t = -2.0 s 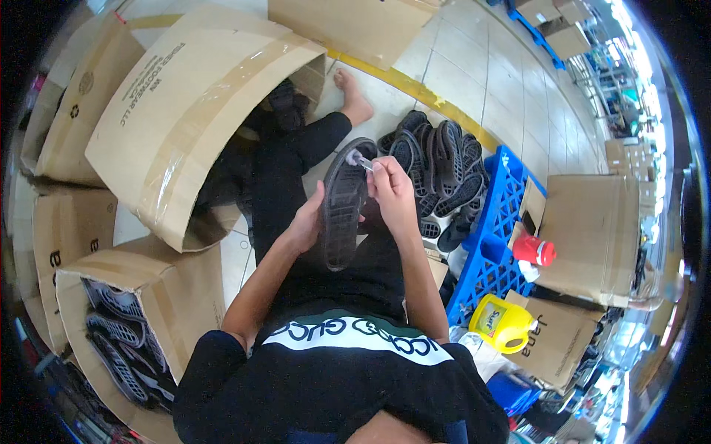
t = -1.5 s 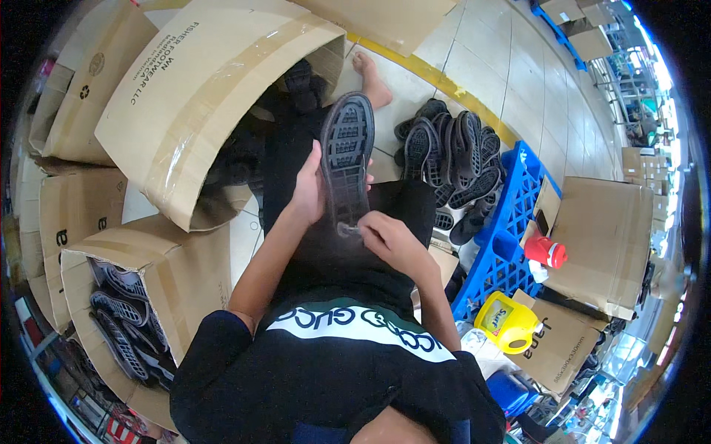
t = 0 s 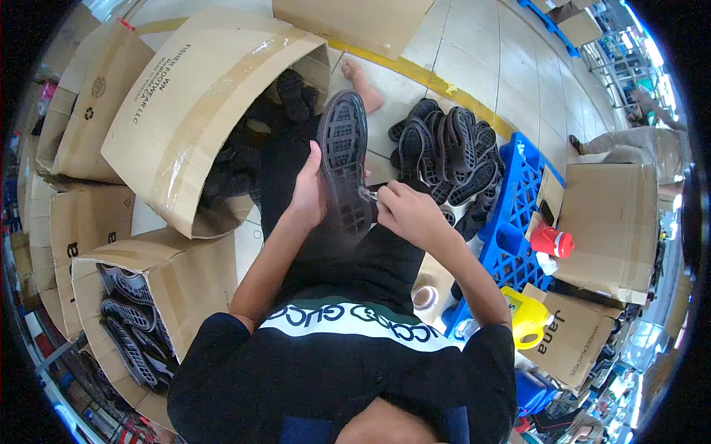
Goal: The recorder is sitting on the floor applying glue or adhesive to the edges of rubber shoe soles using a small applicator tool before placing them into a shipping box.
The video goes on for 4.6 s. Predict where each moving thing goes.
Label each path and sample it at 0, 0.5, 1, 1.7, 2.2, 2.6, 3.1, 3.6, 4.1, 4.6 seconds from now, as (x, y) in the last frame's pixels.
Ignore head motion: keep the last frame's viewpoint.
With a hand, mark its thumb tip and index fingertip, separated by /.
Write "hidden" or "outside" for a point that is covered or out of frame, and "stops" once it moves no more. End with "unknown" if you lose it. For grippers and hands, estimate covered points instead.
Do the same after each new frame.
small metal glue applicator with swab tip: (370, 195) (365, 192) (348, 176) (362, 178) (377, 190) (404, 224) (417, 231) (421, 228) stops
dark rubber shoe sole: (345, 166) (346, 163) (348, 168) (359, 173) (371, 171) (356, 187) (476, 133) (481, 142) stops
left hand: (311, 140)/(358, 145) (307, 138)/(355, 138) (316, 141)/(358, 142) (320, 141)/(365, 146) (329, 138)/(370, 149) (322, 160)/(344, 168) (444, 108)/(457, 119) (366, 151)/(372, 155) (303, 130)/(291, 125) (311, 137)/(294, 125)
right hand: (382, 209)/(387, 200) (379, 204)/(382, 196) (365, 197)/(362, 184) (379, 200)/(374, 186) (387, 218)/(384, 204) (410, 234)/(407, 230) (424, 240)/(423, 237) (426, 238)/(424, 236) (431, 236)/(427, 234) (435, 235)/(431, 232)

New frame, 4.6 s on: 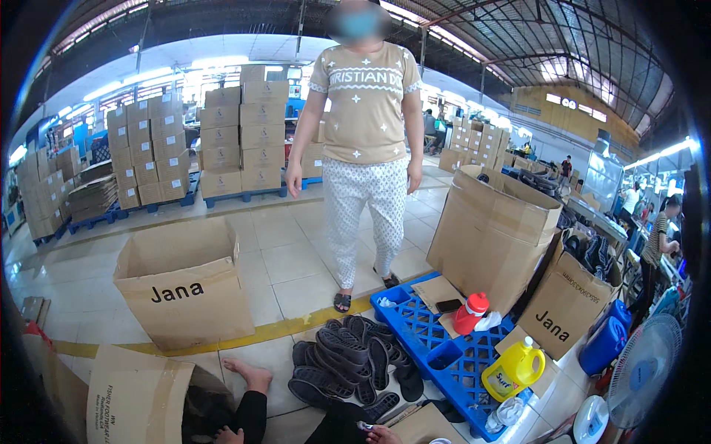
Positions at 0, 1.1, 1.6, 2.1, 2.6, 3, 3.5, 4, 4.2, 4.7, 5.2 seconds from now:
small metal glue applicator with swab tip: (366, 426) (321, 386) (326, 392) (321, 388) (326, 405) (320, 406) (324, 395) (325, 395) (336, 399) (325, 407) (324, 410)
left hand: (243, 429)/(226, 426) outside outside unknown
right hand: (378, 424)/(374, 425) (331, 382)/(322, 382) (336, 388)/(330, 392) (328, 386)/(319, 388) (335, 403)/(332, 403) (328, 404)/(323, 404) (331, 391)/(326, 393) (334, 391)/(328, 393) (346, 397)/(339, 398) (332, 405)/(329, 405) (331, 408)/(327, 409)

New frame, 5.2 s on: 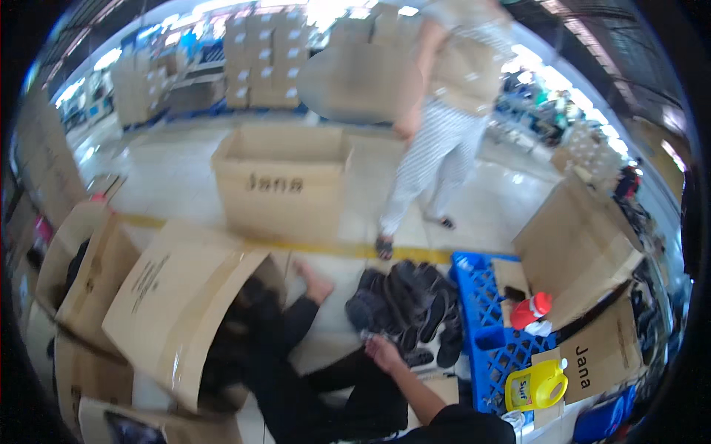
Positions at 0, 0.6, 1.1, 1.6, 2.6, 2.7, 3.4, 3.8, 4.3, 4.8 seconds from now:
small metal glue applicator with swab tip: (368, 336) (393, 358) (389, 357) (384, 355) (432, 428) (432, 427) (435, 428) (441, 437) (442, 442) (440, 382)
dark rubber shoe sole: hidden hidden hidden hidden (289, 295) (287, 294) (356, 346) (309, 351) (316, 359) (344, 361)
left hand: (147, 392)/(142, 387) (236, 356)/(232, 348) (264, 289)/(261, 284) (226, 360)/(225, 352) (264, 312)/(271, 307) (270, 317)/(281, 313) (327, 375)/(346, 374) (318, 375)/(316, 358) (320, 385)/(325, 361) (331, 364)/(352, 365)
right hand: (375, 337)/(371, 337) (402, 360)/(400, 361) (399, 361)/(398, 361) (396, 361)/(394, 361) (436, 429)/(435, 430) (436, 428)/(436, 429) (437, 429)/(439, 429) (446, 439)/(446, 440) (447, 442)/outside (445, 388)/(438, 387)

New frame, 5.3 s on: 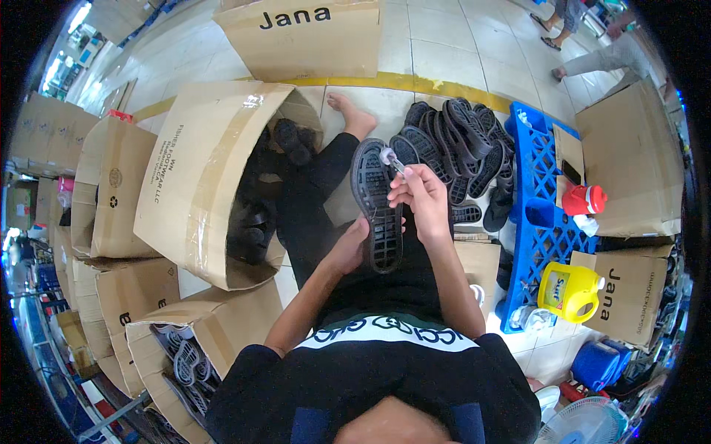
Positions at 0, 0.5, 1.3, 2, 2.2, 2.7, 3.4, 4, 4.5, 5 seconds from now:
small metal glue applicator with swab tip: (394, 162) (383, 165) (399, 196) (369, 138) (363, 131) (372, 145) (384, 232) (354, 185) (372, 208) (385, 243)
dark rubber shoe sole: (379, 205) (379, 209) (360, 188) (363, 197) (363, 198) (360, 196) (350, 178) (353, 183) (343, 184) (359, 190)
left hand: (364, 218)/(392, 207) (360, 214)/(389, 212) (340, 191)/(376, 189) (339, 201)/(379, 197) (341, 202)/(380, 198) (339, 199)/(375, 193) (331, 185)/(364, 175) (333, 190)/(360, 184) (325, 190)/(361, 184) (341, 186)/(373, 186)
right hand: (409, 169)/(399, 174) (397, 169)/(390, 175) (412, 200)/(406, 203) (385, 148)/(384, 139) (379, 145)/(378, 135) (387, 159)/(390, 151) (398, 239)/(397, 234) (372, 203)/(368, 191) (384, 225)/(380, 213) (401, 255)/(400, 246)

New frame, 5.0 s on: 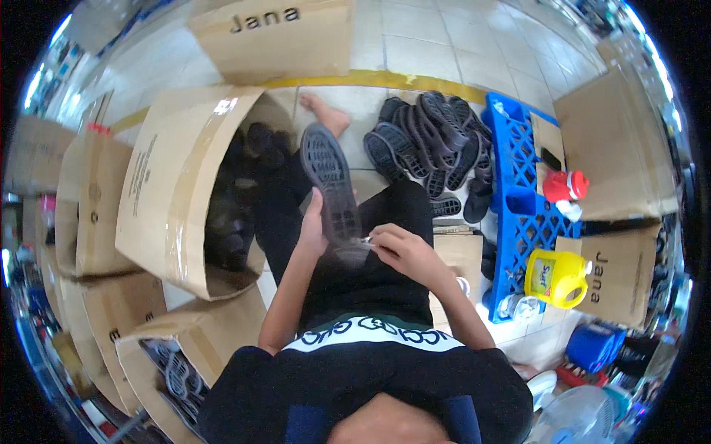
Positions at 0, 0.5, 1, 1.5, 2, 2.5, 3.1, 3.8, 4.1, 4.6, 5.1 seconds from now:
small metal glue applicator with swab tip: (362, 243) (411, 222) (418, 219) (407, 217) (409, 214) (413, 215) (424, 214) (413, 189) (387, 182) (325, 178) (319, 174)
dark rubber shoe sole: (333, 191) (386, 170) (392, 137) stops
dark rubber shoe sole: hidden hidden hidden hidden hidden hidden (250, 252) (343, 211) (338, 221) (328, 221) (339, 222)
left hand: (315, 188)/(347, 186) (379, 166)/(389, 172) (344, 183)/(343, 177) (242, 239)/(227, 242) (225, 232)/(234, 225) (241, 220)/(251, 222) (235, 246)/(247, 236) (345, 227)/(361, 209) (317, 221)/(354, 213) (288, 217)/(341, 203) (298, 216)/(342, 205)
right hand: (379, 254)/(377, 244) (420, 228)/(418, 228) (427, 226)/(424, 224) (421, 223)/(418, 222) (420, 220)/(416, 219) (423, 221)/(419, 221) (434, 221)/(428, 217) (424, 196)/(414, 195) (399, 185)/(387, 190) (346, 175)/(339, 181) (336, 171)/(330, 175)

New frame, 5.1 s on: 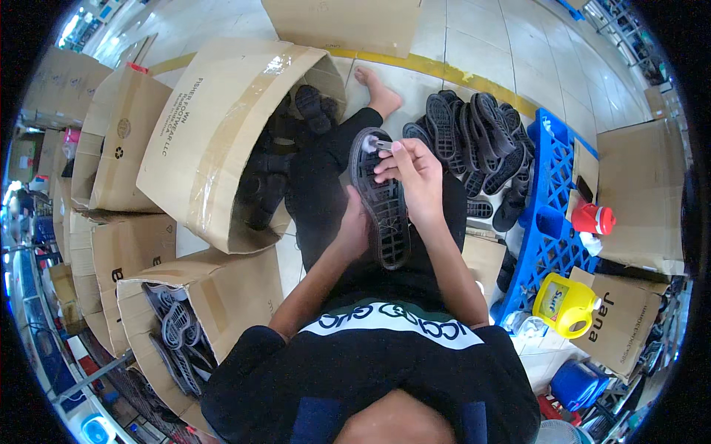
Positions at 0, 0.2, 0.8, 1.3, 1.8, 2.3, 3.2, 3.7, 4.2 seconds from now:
small metal glue applicator with swab tip: (378, 144) (373, 170) (384, 238) (403, 138) (485, 274) (468, 300) (466, 303) (468, 303) (472, 317)
dark rubber shoe sole: (382, 198) (380, 199) (358, 174) (373, 195) (347, 203) (353, 204) stops
left hand: (342, 183)/(388, 181) (345, 180)/(392, 182) (316, 162)/(375, 156) (334, 174)/(388, 178) (321, 184)/(363, 188) (329, 183)/(367, 190) stops
right hand: (397, 145)/(389, 148) (388, 167)/(388, 168) (399, 237)/(399, 230) (416, 149)/(411, 146) (488, 275)/(487, 277) (468, 299)/(468, 300) (468, 303)/(468, 305) (469, 302)/(470, 304) (476, 319)/(475, 320)

